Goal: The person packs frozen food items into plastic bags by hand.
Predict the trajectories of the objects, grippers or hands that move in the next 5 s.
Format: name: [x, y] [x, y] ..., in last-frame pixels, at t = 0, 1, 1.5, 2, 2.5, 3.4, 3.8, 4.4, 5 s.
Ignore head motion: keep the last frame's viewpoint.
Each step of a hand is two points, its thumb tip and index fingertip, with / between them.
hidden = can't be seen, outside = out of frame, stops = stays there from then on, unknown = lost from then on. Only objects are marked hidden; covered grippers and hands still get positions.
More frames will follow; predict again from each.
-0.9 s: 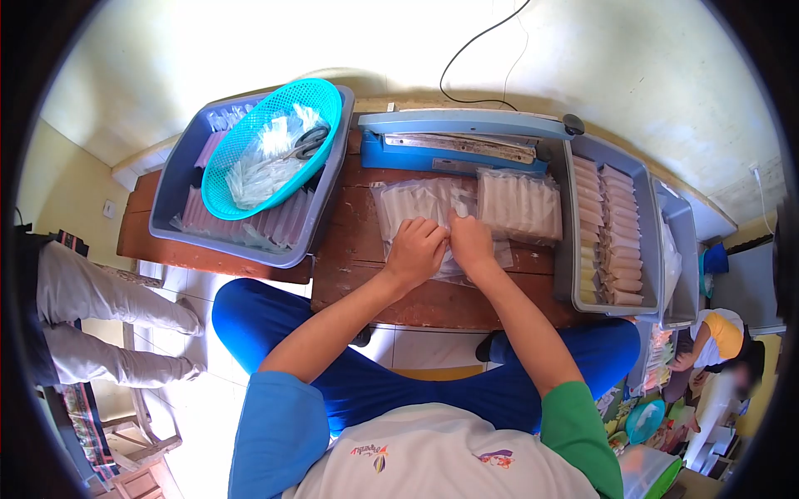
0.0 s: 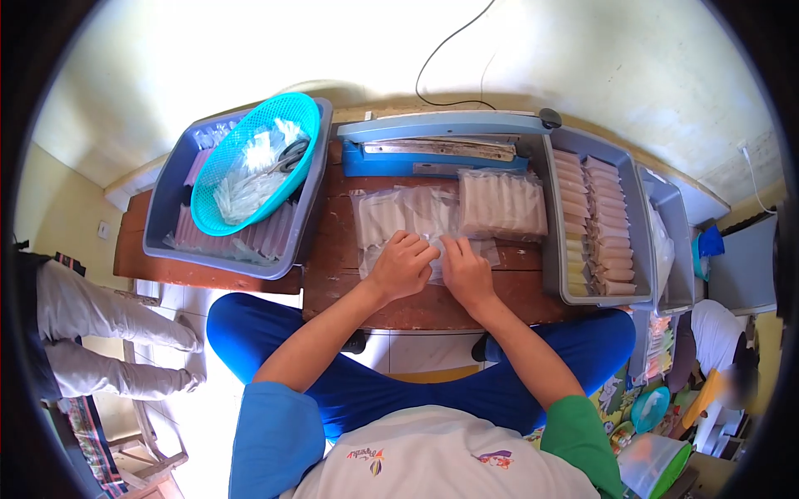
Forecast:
pale brown ice pop tube: hidden [581, 231] [576, 229] [578, 228] [581, 228] [494, 229] [455, 261] [426, 281] [435, 260]
left hand: [425, 261]/[432, 258] [574, 226]/[574, 224] [564, 230]/[559, 228] [563, 232]/[561, 227] [568, 230]/[576, 214] [498, 241]/[496, 230] [428, 265]/[429, 238] [428, 247]/[423, 244] [430, 245]/[427, 243]
right hand: [447, 255]/[445, 239] [586, 230]/[590, 235] [578, 226]/[581, 238] [583, 220]/[587, 226] [593, 218]/[592, 220] [504, 252]/[508, 231] [477, 284]/[476, 275] [433, 307]/[429, 298] [436, 271]/[433, 260]

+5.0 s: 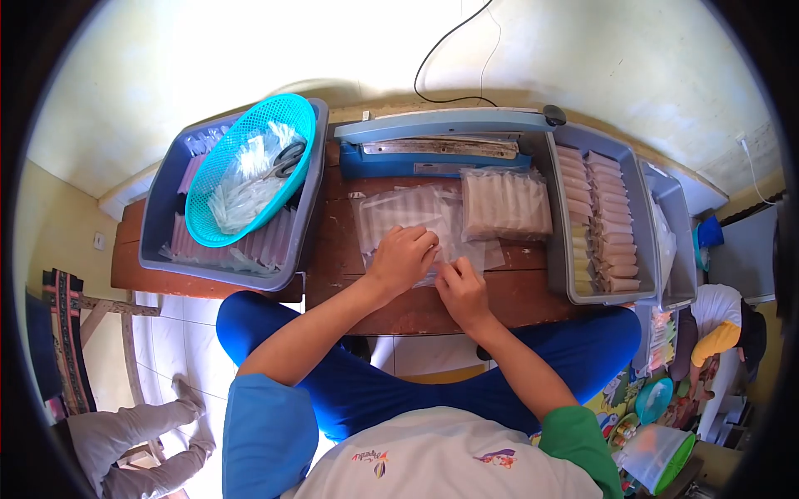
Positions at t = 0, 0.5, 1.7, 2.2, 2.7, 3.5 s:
left hand: [436, 249]/[432, 247] [438, 253]/[433, 252] [433, 261]/[431, 261] [430, 258]/[430, 256] [412, 255]/[418, 230] [405, 242]/[408, 226]
right hand: [442, 275]/[438, 264] [439, 273]/[446, 257] [446, 242]/[446, 228] [443, 240]/[447, 229] [433, 245]/[426, 214] [435, 232]/[430, 216]

